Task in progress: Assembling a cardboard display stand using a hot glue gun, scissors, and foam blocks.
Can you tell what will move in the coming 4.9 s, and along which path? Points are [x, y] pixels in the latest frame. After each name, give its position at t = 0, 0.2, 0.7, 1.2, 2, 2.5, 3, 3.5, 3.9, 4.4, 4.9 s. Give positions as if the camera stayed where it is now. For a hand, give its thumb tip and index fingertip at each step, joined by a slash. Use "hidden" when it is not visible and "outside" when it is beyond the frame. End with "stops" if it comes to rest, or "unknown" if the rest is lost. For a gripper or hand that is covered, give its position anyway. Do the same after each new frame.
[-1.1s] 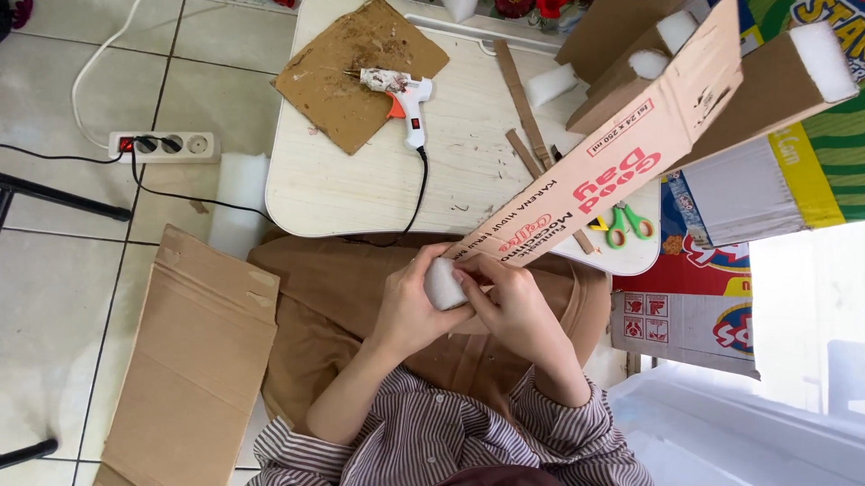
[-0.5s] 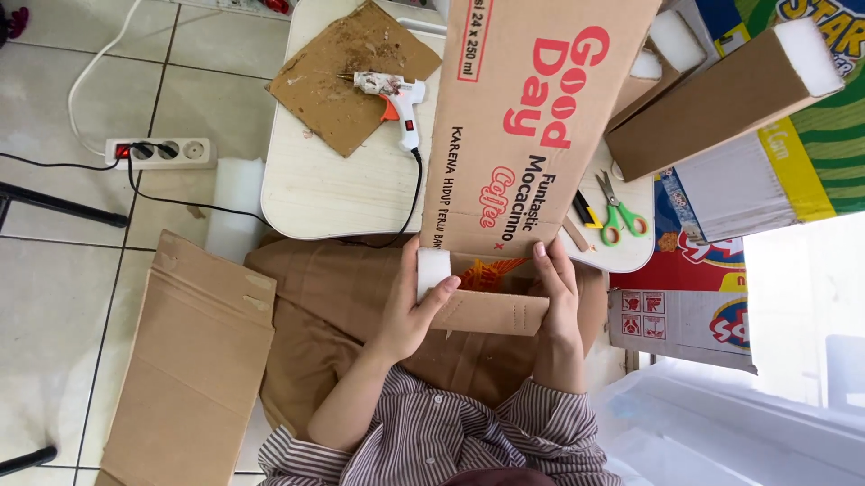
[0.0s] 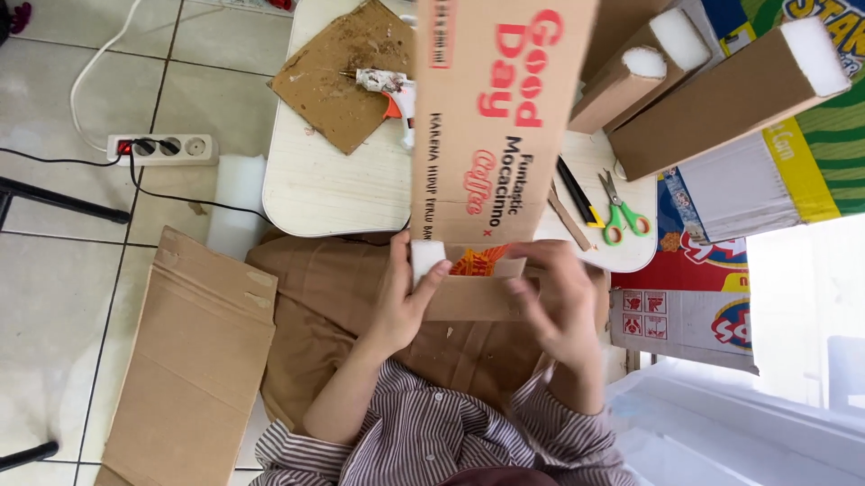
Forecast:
Good Day printed cardboard strip: [487, 135] [595, 150] [576, 163] [564, 153] [500, 153] [512, 150] [538, 144] [540, 138] [510, 132] [530, 138] [541, 140]
small white foam block: [427, 259] [454, 275] [443, 276] [435, 270] [443, 270] [439, 269] [444, 258] [437, 257] [426, 246] [431, 256] [432, 265]
left hand: [451, 264]/[426, 233] [478, 297]/[448, 240] [478, 296]/[453, 245] [464, 284]/[438, 238] [446, 260]/[454, 241] [461, 296]/[443, 254] [470, 282]/[455, 239] [465, 276]/[452, 235] [437, 257]/[426, 234] [444, 275]/[406, 227] [453, 281]/[438, 223]
right hand: [506, 284]/[512, 252] [467, 298]/[460, 251] [464, 276]/[457, 264] [452, 281]/[449, 255] [474, 291]/[460, 253] [472, 293]/[456, 257] [465, 301]/[460, 278] [457, 296]/[460, 282] [460, 273]/[460, 258] [445, 289]/[446, 237] [443, 299]/[431, 234]

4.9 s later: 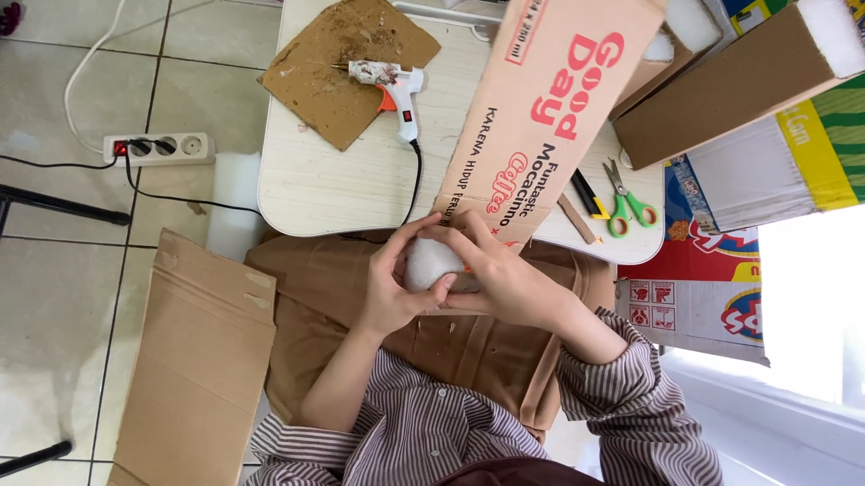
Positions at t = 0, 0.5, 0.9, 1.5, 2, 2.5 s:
Good Day printed cardboard strip: [541, 132] [546, 143] [543, 145] [434, 122] [485, 105] [484, 104]
small white foam block: [431, 265] [436, 272] [437, 276] [391, 235] [431, 190] [447, 193]
left hand: [453, 280]/[436, 221] [465, 286]/[449, 228] [466, 291]/[449, 232] [399, 244]/[383, 205] [437, 191]/[432, 166] [462, 198]/[435, 159]
right hand: [444, 299]/[430, 234] [439, 301]/[432, 251] [451, 307]/[435, 260] [531, 261]/[546, 223] [544, 254]/[549, 206] [535, 230]/[532, 208]

